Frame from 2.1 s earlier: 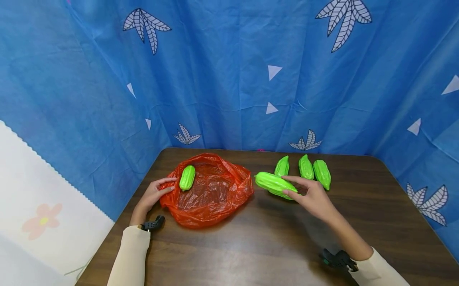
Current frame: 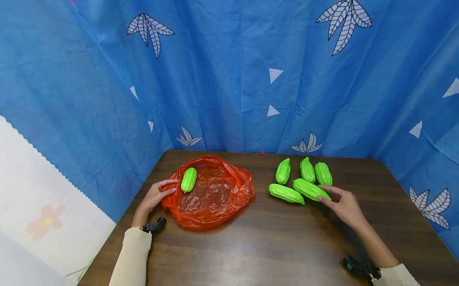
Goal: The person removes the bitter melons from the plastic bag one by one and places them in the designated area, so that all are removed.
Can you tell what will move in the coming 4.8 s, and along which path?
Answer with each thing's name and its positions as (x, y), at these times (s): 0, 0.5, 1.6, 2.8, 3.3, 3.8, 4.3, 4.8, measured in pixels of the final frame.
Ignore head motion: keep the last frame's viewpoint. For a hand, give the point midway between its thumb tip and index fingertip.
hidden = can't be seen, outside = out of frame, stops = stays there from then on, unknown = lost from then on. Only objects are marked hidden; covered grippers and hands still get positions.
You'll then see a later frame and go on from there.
right hand: (320, 192) (321, 194) (320, 196) (324, 191) (303, 189) (278, 189) (252, 192) (231, 190)

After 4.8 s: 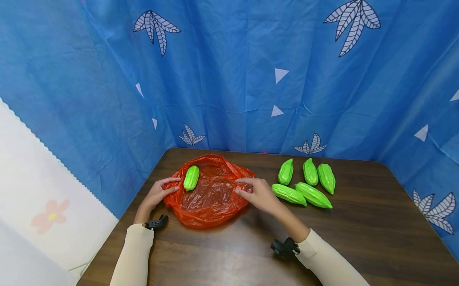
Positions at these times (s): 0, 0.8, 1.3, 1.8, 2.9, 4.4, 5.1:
right hand: (234, 189) (215, 184) (204, 183) (195, 181) (184, 180) (191, 179) (196, 178)

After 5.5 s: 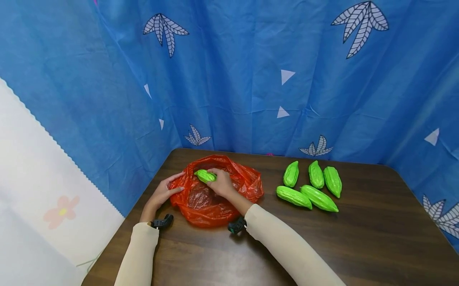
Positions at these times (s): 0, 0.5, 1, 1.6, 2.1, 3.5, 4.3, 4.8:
green bitter melon: (206, 176) (210, 177) (213, 177) (216, 178) (221, 180) (257, 195) (274, 204) (282, 209)
right hand: (205, 177) (210, 178) (213, 179) (217, 180) (224, 182) (261, 199) (280, 209) (289, 213)

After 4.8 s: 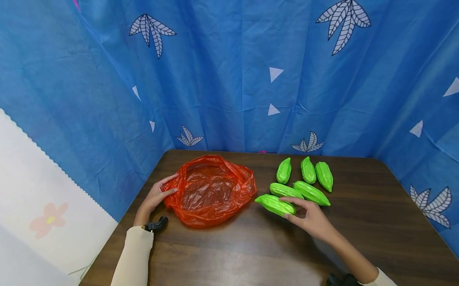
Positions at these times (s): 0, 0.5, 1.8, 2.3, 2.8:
green bitter melon: (275, 205) (281, 208) (286, 212) (287, 214) (287, 220)
left hand: (175, 183) (175, 183) (174, 180) (173, 177) (166, 169)
right hand: (282, 209) (286, 212) (293, 215) (296, 215) (303, 214)

